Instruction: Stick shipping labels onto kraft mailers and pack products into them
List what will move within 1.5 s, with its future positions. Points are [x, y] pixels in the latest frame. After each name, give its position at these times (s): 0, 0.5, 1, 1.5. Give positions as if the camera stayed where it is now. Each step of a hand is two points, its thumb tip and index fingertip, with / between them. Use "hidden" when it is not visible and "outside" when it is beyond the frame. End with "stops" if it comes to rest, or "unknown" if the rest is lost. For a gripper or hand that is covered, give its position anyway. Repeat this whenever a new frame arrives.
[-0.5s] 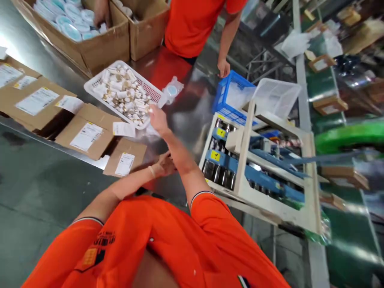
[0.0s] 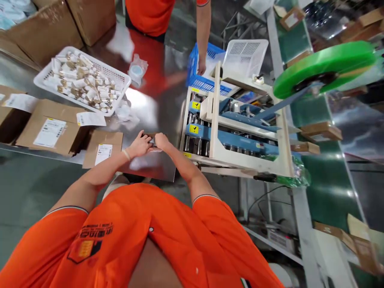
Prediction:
small kraft mailer box: [151, 142] [154, 142] [151, 141] [157, 135]
small white bottle with gold cap: [128, 113] [140, 127] [151, 139] hidden
left hand: [153, 149]/[150, 149] [152, 147]/[155, 141] [150, 139]/[148, 136] [155, 142]/[152, 127]

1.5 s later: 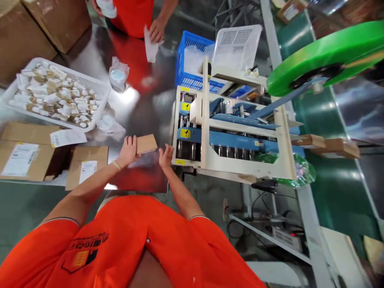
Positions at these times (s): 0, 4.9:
left hand: [144, 152]/[140, 136] [122, 161]/[124, 154]
right hand: [158, 151]/[159, 146] [102, 125]/[100, 127]

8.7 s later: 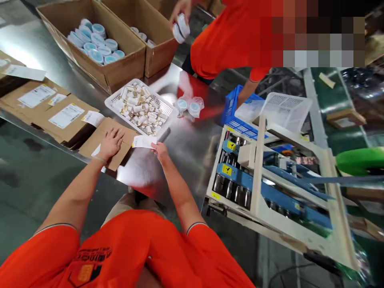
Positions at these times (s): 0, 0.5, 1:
white printed paper slip: hidden [113, 136] outside
left hand: [124, 140]/[124, 135] [104, 140]/[104, 141] outside

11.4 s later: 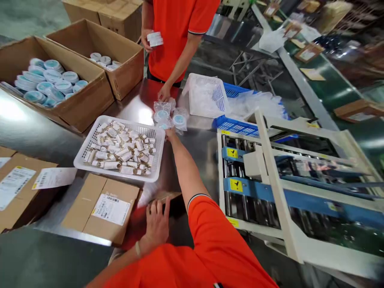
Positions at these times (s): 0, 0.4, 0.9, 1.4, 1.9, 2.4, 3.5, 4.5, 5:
small kraft mailer box: [167, 200] [171, 205] [169, 206] [170, 207] [169, 207] [170, 206] [170, 206] [160, 217] [178, 213]
jar in printed bubble bag: hidden [190, 154] [210, 192] [222, 212] [218, 211] [217, 202] [217, 207] [167, 209] hidden
left hand: [164, 219]/[168, 198] [160, 215]/[164, 194] [165, 214]/[161, 191] [168, 215]/[162, 190] [168, 215]/[161, 190] [166, 215]/[161, 191] [167, 215]/[161, 191] [168, 213]/[165, 193] [174, 221]/[177, 207]

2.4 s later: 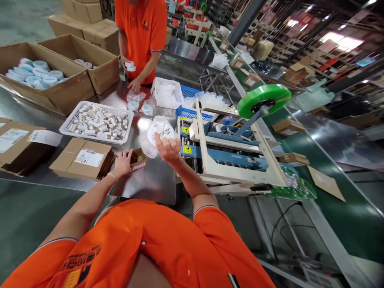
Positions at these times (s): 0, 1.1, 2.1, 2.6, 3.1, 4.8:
small kraft mailer box: [137, 159] [137, 159] [131, 169] [143, 162] [143, 161] [136, 160]
jar in printed bubble bag: [158, 136] [157, 138] [136, 161] hidden hidden hidden
small white bottle with gold cap: hidden hidden hidden hidden [121, 129] [136, 159]
left hand: [135, 165]/[131, 149] [135, 164]/[131, 150] [137, 166]/[135, 153] [140, 167]/[142, 159] [141, 168]/[141, 168] [136, 161]/[134, 156]
right hand: [153, 141]/[150, 135] [159, 139]/[157, 138] [142, 161]/[141, 151] [134, 143]/[136, 145] [133, 132]/[132, 134] [144, 163]/[143, 159]

